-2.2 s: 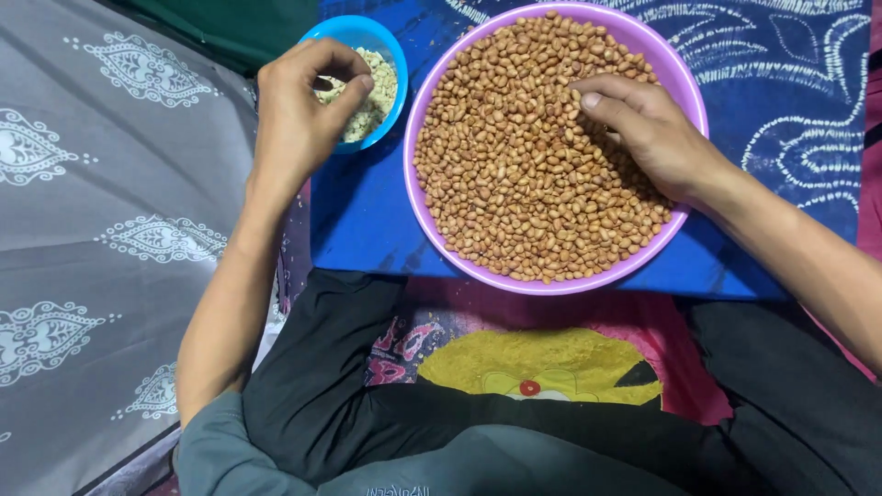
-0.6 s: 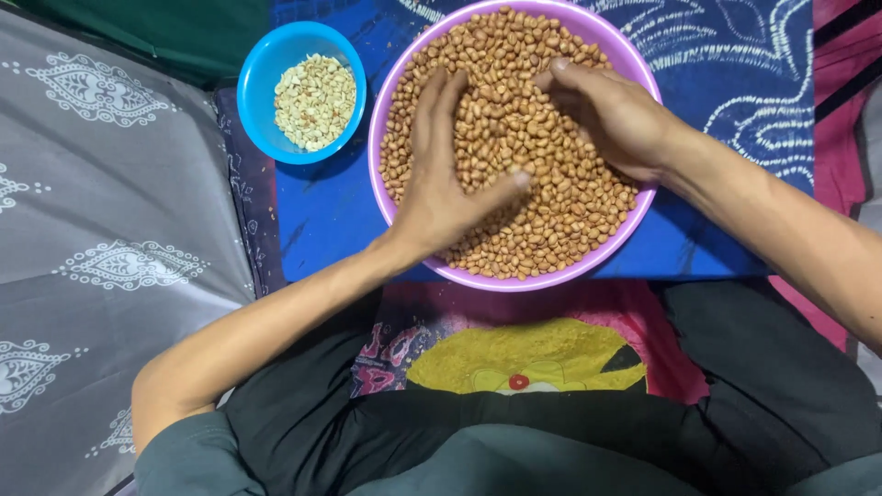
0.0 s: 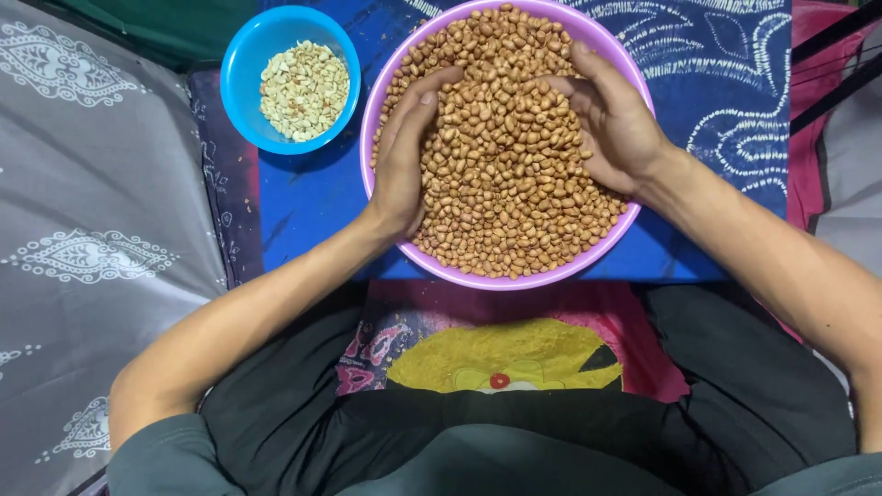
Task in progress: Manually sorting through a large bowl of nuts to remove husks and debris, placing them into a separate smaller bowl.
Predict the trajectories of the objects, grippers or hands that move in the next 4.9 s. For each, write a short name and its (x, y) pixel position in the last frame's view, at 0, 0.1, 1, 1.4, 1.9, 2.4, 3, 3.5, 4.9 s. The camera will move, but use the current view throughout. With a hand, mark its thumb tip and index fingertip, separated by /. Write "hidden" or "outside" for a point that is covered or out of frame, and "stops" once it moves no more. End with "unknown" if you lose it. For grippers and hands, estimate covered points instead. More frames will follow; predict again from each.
brown peanuts: (504, 117) (506, 117) (497, 129) (505, 130) (506, 130) (511, 135) (511, 136) (501, 136) (511, 141)
left hand: (431, 104)/(462, 77) (429, 108)/(461, 77) (398, 96)/(463, 82) (399, 91)/(475, 83) (390, 91)/(474, 84) (475, 154)/(475, 85) (461, 184)/(477, 69) (452, 167)/(478, 80) (453, 116)/(487, 110)
right hand: (581, 53)/(524, 67) (587, 49)/(520, 65) (629, 31)/(516, 71) (645, 29)/(525, 71) (650, 31)/(521, 74) (641, 36)/(520, 88) (601, 60)/(528, 79) (567, 133)/(521, 77) (573, 72)/(522, 98)

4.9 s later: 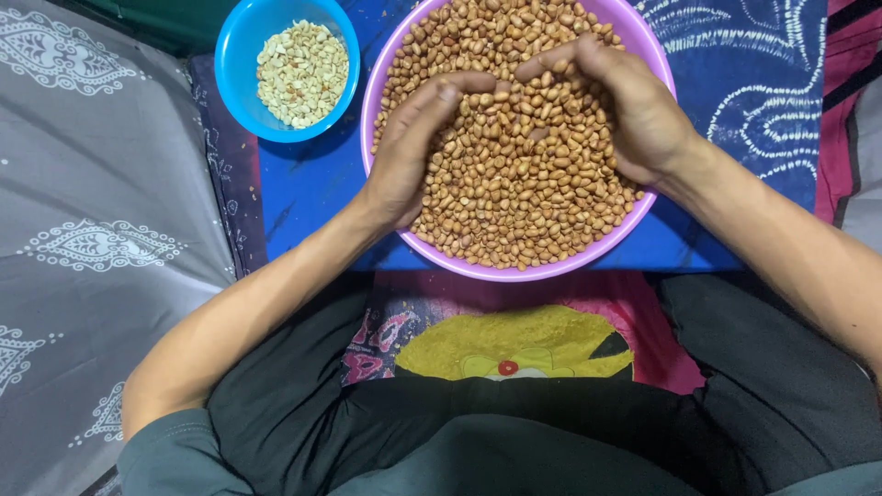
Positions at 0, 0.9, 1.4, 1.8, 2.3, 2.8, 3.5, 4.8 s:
brown peanuts: (515, 124) (514, 143) (497, 107) (512, 106) (497, 127) (511, 122) (513, 111) (506, 121)
left hand: (451, 98)/(489, 90) (413, 114)/(499, 116) (446, 115)/(430, 45) (411, 101)/(427, 46) (386, 102)/(421, 52) (466, 140)/(456, 67) (451, 122)/(451, 63) (435, 121)/(444, 66)
right hand: (582, 46)/(527, 77) (570, 98)/(529, 131) (544, 54)/(521, 26) (551, 12)/(496, 77) (570, 21)/(521, 75) (566, 3)/(542, 6) (547, 21)/(533, 59) (513, 25)/(494, 18)

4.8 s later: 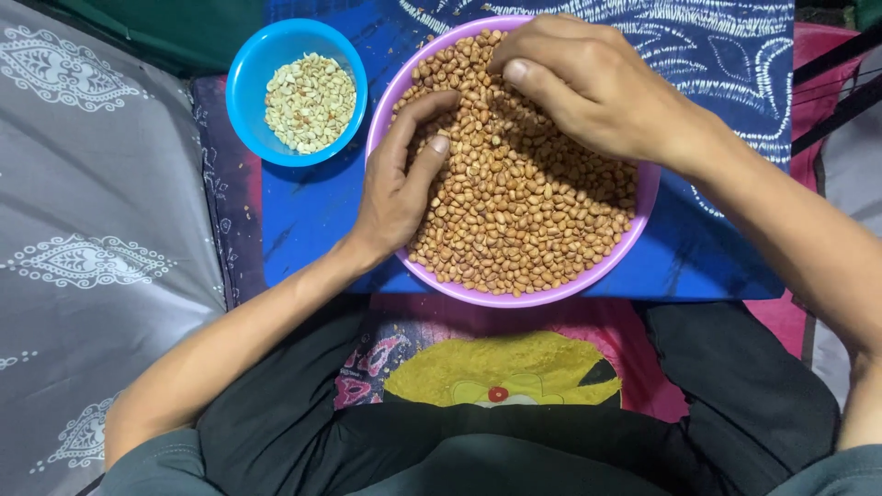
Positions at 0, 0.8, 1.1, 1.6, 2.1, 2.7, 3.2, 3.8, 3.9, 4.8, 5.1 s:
brown peanuts: (507, 149) (515, 146) (519, 135) (510, 164) (520, 163) (515, 154) (513, 151) (506, 163) (506, 173) (526, 147) (520, 135)
left hand: (442, 146)/(452, 97) (434, 141)/(449, 101) (431, 138)/(450, 101) (430, 138)/(452, 104) (435, 133)/(459, 107) (464, 163)/(471, 121) (454, 148)/(464, 112) (432, 139)/(457, 105) (431, 138)/(456, 104) (523, 199)/(529, 108) (488, 160)/(501, 93)
right hand: (518, 65)/(500, 58) (516, 78)/(503, 98) (538, 50)/(501, 110) (571, 130)/(531, 127) (552, 255)/(546, 237) (571, 253)/(538, 219) (543, 106)/(536, 117) (519, 118)/(479, 151) (510, 138)/(479, 150) (558, 87)/(533, 94) (587, 83)/(552, 119)

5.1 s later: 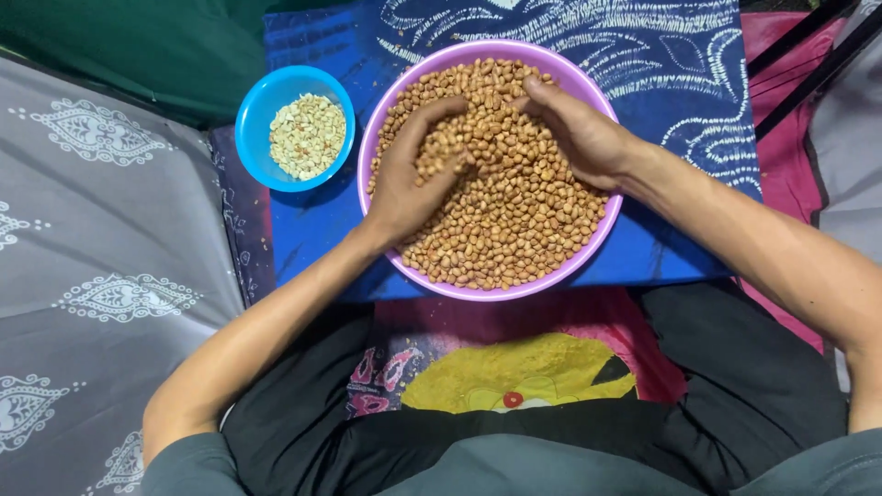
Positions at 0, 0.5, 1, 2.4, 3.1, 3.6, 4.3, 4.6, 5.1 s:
left hand: (460, 165)/(462, 106) (487, 192)/(467, 100) (454, 168)/(458, 116) (475, 161)/(470, 117) (402, 119)/(459, 111) (441, 169)/(450, 103) (437, 163)/(448, 105) (414, 122)/(449, 108) (466, 165)/(470, 129)
right hand: (536, 88)/(516, 123) (481, 176)/(501, 93) (501, 157)/(491, 134) (504, 155)/(487, 144) (549, 65)/(489, 67) (551, 63)/(490, 65) (546, 70)/(486, 117) (547, 69)/(482, 80) (500, 177)/(488, 134)

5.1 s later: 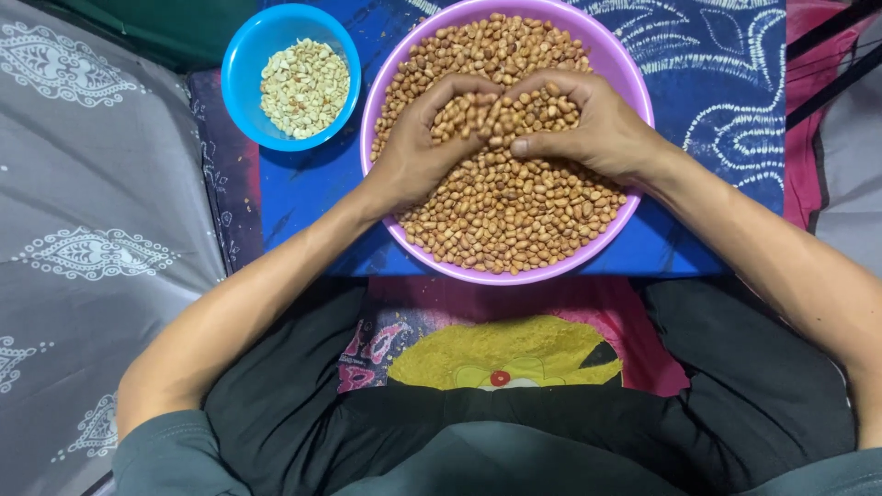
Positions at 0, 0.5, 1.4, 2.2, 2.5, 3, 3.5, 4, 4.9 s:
brown peanuts: (502, 116) (504, 119) (527, 155) (503, 163) (496, 140) (494, 121) (489, 101) (497, 117) (510, 110)
left hand: (484, 140)/(493, 99) (439, 85)/(490, 78) (480, 156)/(518, 152) (486, 222)/(502, 117) (474, 179)/(491, 82) (450, 154)/(482, 74) (461, 116)/(466, 75) (485, 176)/(483, 63) (434, 91)/(475, 56)
right hand: (519, 156)/(511, 107) (544, 82)/(522, 99) (574, 124)/(549, 117) (556, 204)/(508, 100) (549, 174)/(502, 83) (524, 124)/(516, 95) (517, 86)/(506, 95) (554, 40)/(489, 76) (570, 27)/(513, 74)

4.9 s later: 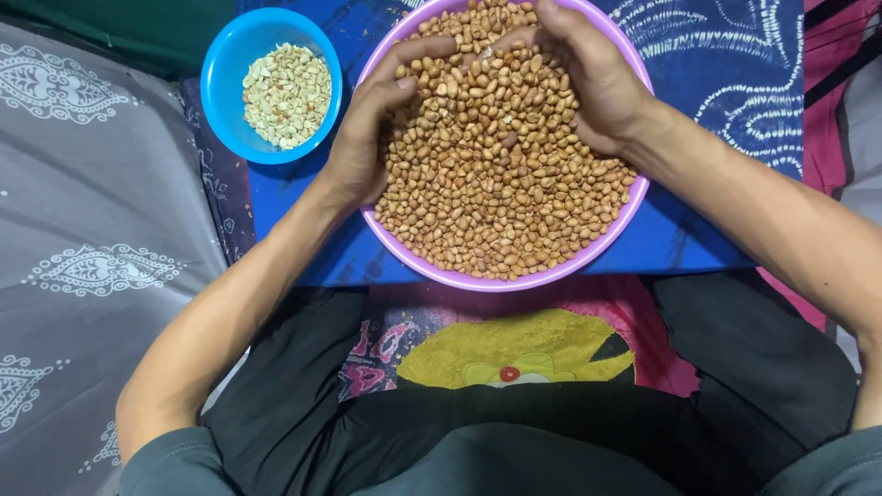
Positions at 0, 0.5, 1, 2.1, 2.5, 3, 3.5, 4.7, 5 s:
brown peanuts: (491, 99) (477, 93) (476, 100) (518, 112) (517, 110) (518, 111) (501, 116) (529, 110) (525, 109)
left hand: (409, 84)/(452, 43) (433, 120)/(449, 60) (450, 135)/(459, 72) (468, 119)/(464, 114) (286, 103)/(293, 90) (453, 159)/(404, 84) (396, 98)/(442, 74) (373, 123)/(386, 73) (432, 152)/(417, 115)
right hand: (550, 3)/(495, 59) (507, 127)/(471, 69) (503, 133)/(473, 70) (516, 47)/(483, 75) (520, 43)/(476, 82) (539, 22)/(481, 80) (563, 7)/(501, 65) (563, 7)/(485, 69) (563, 12)/(484, 71)

